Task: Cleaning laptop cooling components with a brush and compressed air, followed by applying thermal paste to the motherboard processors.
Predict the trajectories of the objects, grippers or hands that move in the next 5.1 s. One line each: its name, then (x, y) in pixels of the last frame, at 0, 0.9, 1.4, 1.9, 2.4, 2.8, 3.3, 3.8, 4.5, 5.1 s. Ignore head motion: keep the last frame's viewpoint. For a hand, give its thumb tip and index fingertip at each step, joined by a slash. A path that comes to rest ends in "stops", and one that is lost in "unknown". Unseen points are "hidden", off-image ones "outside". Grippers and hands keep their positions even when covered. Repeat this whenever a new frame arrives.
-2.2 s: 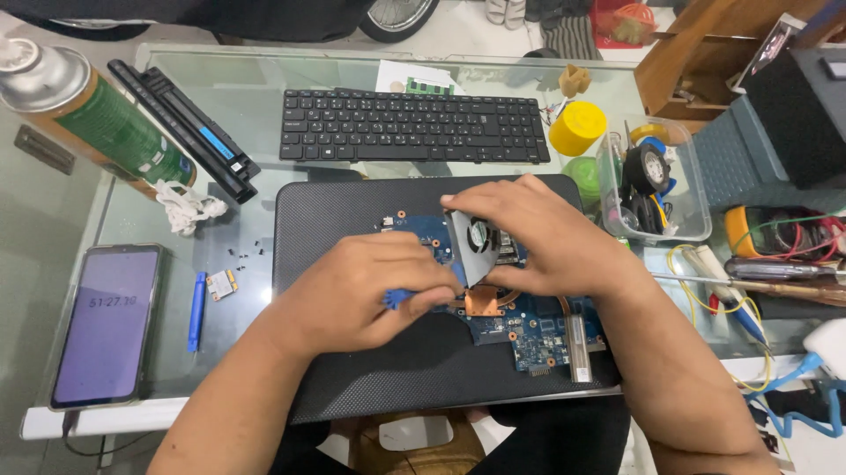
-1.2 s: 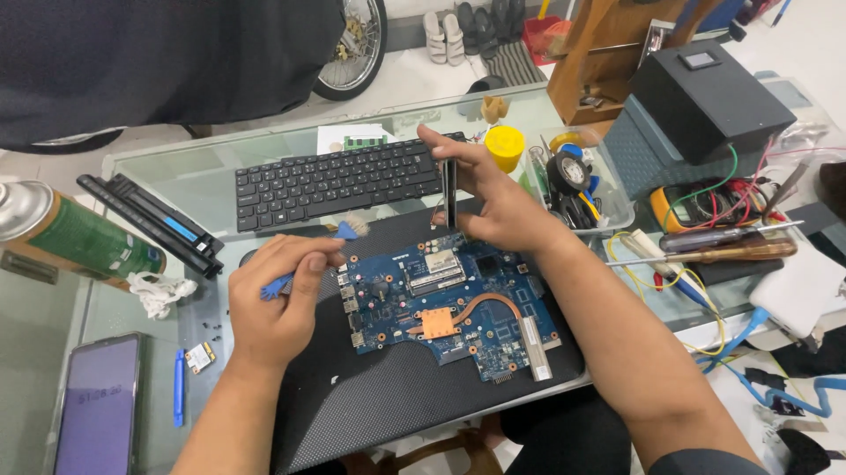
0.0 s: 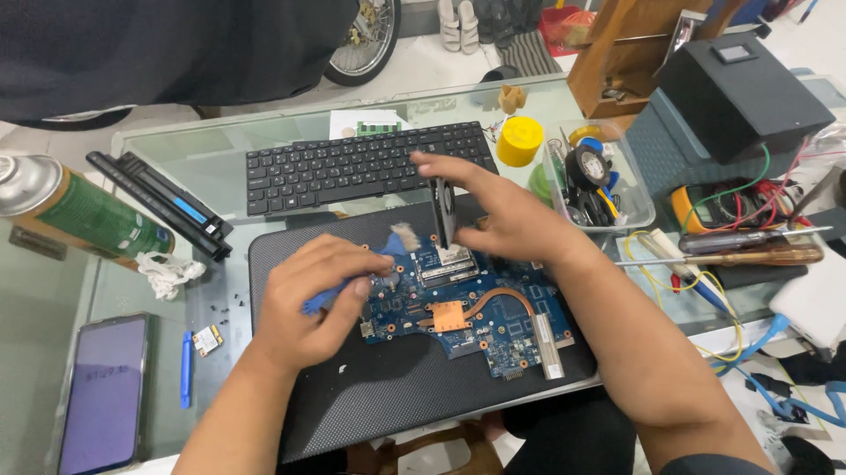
silver laptop cooling fan: (443, 211) (435, 251) (448, 227) (442, 236) (434, 247) (434, 247) (453, 209) (450, 230) (446, 232) (445, 236)
small blue brush: (360, 273) (362, 288) (346, 267) (399, 294) (393, 290) (391, 287) (212, 282) (303, 247) (319, 466) (335, 383)
left hand: (367, 273)/(393, 266) (378, 279)/(403, 282) (354, 265)/(372, 253) (405, 293)/(421, 288) (398, 284)/(416, 277) (401, 283)/(413, 278) (217, 277)/(244, 263) (319, 240)/(321, 237) (341, 464)/(336, 472) (351, 385)/(359, 396)
right hand: (445, 233)/(417, 163) (447, 279)/(399, 211) (436, 275)/(425, 194) (439, 280)/(420, 203) (431, 288)/(409, 216) (434, 285)/(408, 222) (463, 253)/(434, 175) (455, 275)/(435, 197) stops

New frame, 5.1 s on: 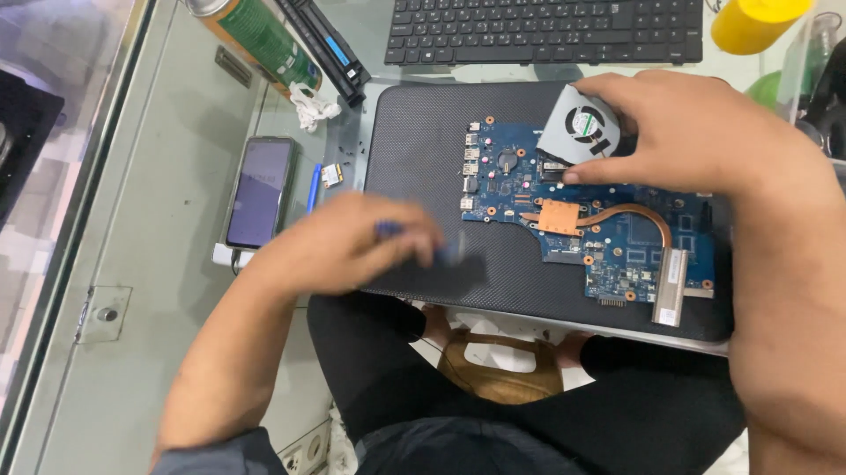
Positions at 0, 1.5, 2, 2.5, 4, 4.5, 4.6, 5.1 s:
silver laptop cooling fan: (580, 127) (404, 175) (383, 164) stops
small blue brush: (412, 237) (366, 403) (261, 283) (330, 239) hidden hidden hidden hidden
copper heatsink with heat pipe: (633, 208) (633, 208) (633, 208) (633, 208) (743, 198) (694, 166) (684, 152) (608, 146)
blue laptop motherboard: (587, 198) (587, 198) (587, 198) (587, 198) (553, 219) (551, 228) (554, 227) (545, 226)
left hand: (425, 243)/(431, 259) (404, 388)/(410, 401) (296, 277)/(307, 249) (330, 264)/(336, 229) (465, 249)/(506, 154) (468, 254)/(509, 162) (469, 257)/(508, 166) (457, 83)/(486, 59)
right hand: (573, 178)/(583, 83) (433, 208)/(407, 132) (519, 154)/(489, 113) (678, 293)/(675, 250) (840, 347)/outside (763, 277)/(781, 225) (739, 247)/(763, 204) (707, 25)/(699, 96)

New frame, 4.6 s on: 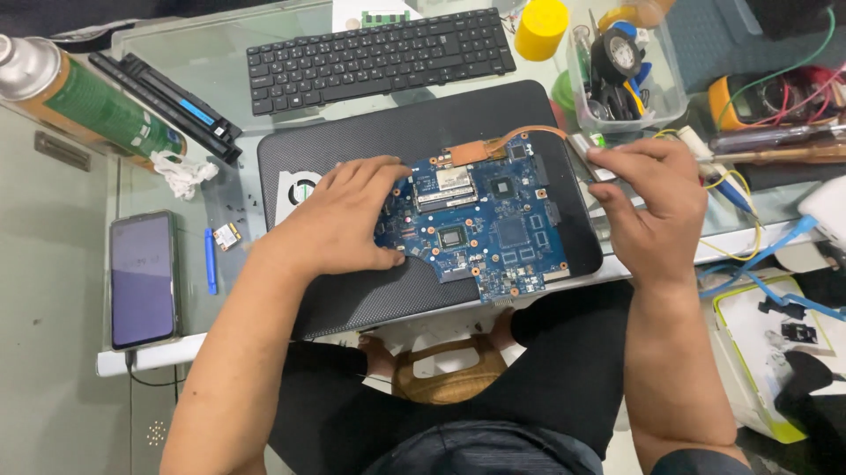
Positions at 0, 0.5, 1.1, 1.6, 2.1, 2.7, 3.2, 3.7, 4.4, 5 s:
copper heatsink with heat pipe: (535, 129) (482, 139) (463, 130) (434, 36) (461, 161) (446, 168) stops
left hand: (399, 262)/(409, 174) (344, 111)/(362, 87) (373, 136)/(382, 127) (378, 142)/(373, 98) (362, 129)/(362, 99) (357, 121)/(365, 113) (328, 107)/(374, 79) (276, 113)/(299, 24) (358, 124)/(357, 95) (378, 151)/(379, 126)
right hand: (593, 186)/(596, 153) (519, 36)/(531, 88) (509, 62)/(499, 81) (509, 92)/(492, 24) (514, 124)/(487, 107) (496, 148)/(484, 133) (388, 134)/(364, 39) (377, 132)/(369, 49) (631, 42)/outside (629, 96)/(612, 57)

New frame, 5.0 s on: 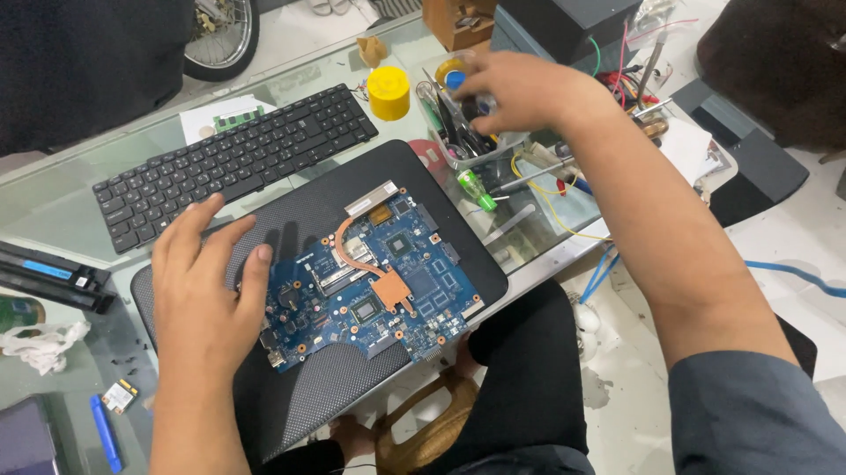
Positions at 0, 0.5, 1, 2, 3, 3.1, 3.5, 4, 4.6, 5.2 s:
small thermal paste jar: hidden hidden hidden hidden (497, 63) (497, 64) (497, 65) (498, 67) (381, 125) (362, 173)
round blue jar lid: (455, 80) (458, 81) (457, 84) (483, 42) (504, 49) (500, 54) (501, 54) (504, 53) (384, 100) (356, 149)
flat metal spatula: (509, 224) (509, 224) (509, 224) (509, 224) (513, 223) (514, 231) (512, 229) (507, 226) (316, 159) (326, 202)
left hand: (258, 249)/(252, 224) (258, 249)/(252, 225) (261, 255)/(254, 233) (264, 269)/(253, 257) (483, 242)/(484, 244) (470, 249)/(478, 246) (496, 224)/(502, 222) (473, 219)/(476, 205) (290, 190)/(314, 173) (318, 240)/(308, 184)
right hand: (478, 127)/(454, 98) (460, 94)/(458, 73) (462, 97)/(456, 76) (471, 70)/outside (489, 85)/(491, 37) (488, 86)/(490, 40) (490, 82)/(493, 40) (493, 84)/(492, 40) (391, 128)/(354, 100) (380, 151)/(332, 157)

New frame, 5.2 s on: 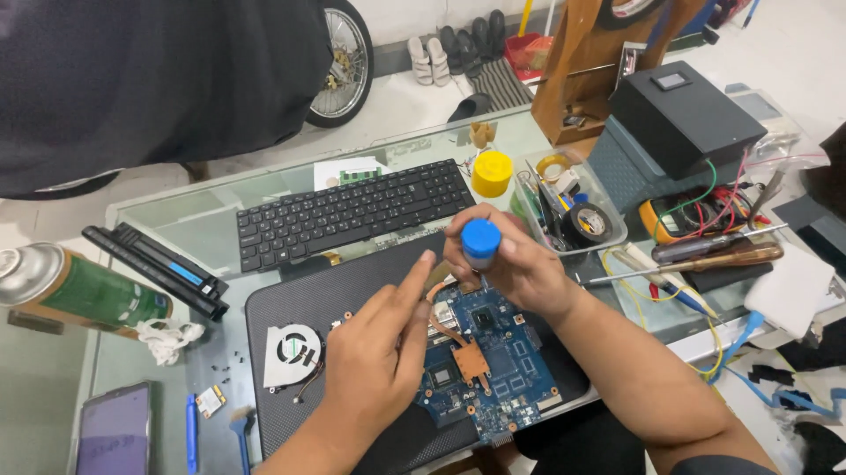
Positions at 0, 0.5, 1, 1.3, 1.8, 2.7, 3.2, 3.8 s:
small thermal paste jar: (478, 257) (459, 264) (455, 266) (453, 269) (448, 269) (443, 262) (437, 261) hidden
round blue jar lid: (481, 237) (456, 248) (453, 252) (451, 255) (447, 255) (431, 261) stops
flat metal spatula: (438, 274) (431, 278) (426, 274) (425, 278) (425, 278) (424, 257) (413, 252) (429, 271)
left hand: (422, 307)/(428, 257) (412, 306)/(422, 260) (401, 306)/(417, 260) (411, 291)/(414, 267) (391, 298)/(409, 274) (437, 278)/(436, 242) (425, 273)/(421, 245) (420, 275)/(417, 248)
right hand: (502, 243)/(451, 237) (468, 269)/(438, 243) (458, 276)/(433, 241) (448, 280)/(434, 250) (442, 276)/(430, 259) (434, 284)/(425, 259) (425, 284)/(425, 265) (428, 281)/(425, 279)

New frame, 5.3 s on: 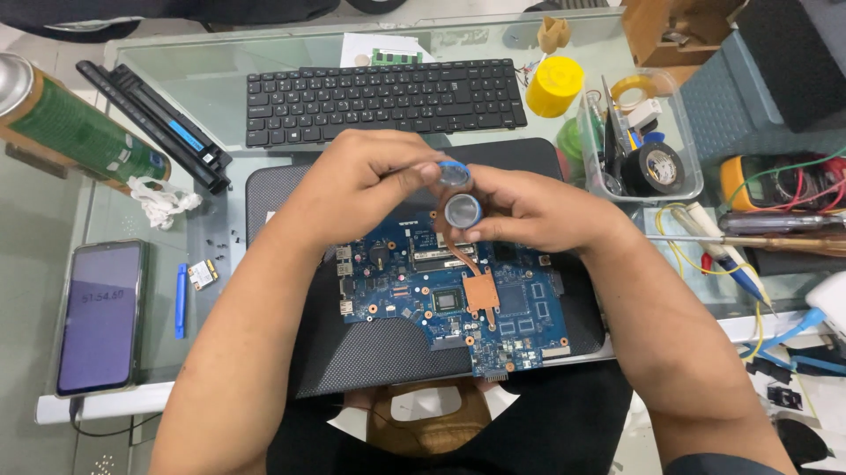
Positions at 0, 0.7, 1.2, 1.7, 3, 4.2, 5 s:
small thermal paste jar: (463, 211) (476, 183) (475, 174) (483, 165) (473, 185) (470, 191) (470, 172)
round blue jar lid: (452, 173) (391, 179) (388, 188) stops
flat metal spatula: (410, 168) (375, 148) (377, 159) (384, 102) (431, 204) (447, 175) (352, 152)
left hand: (441, 159)/(459, 179) (387, 172)/(379, 182) (371, 172)/(366, 189) (345, 122)/(356, 112) (447, 194)/(462, 194) (462, 187)/(446, 193) (348, 135)/(373, 143)
right hand: (460, 234)/(424, 201) (471, 208)/(459, 173) (472, 197)/(455, 167) (490, 174)/(472, 147) (470, 197)/(456, 169) (465, 207)/(448, 178) (465, 197)/(456, 158)

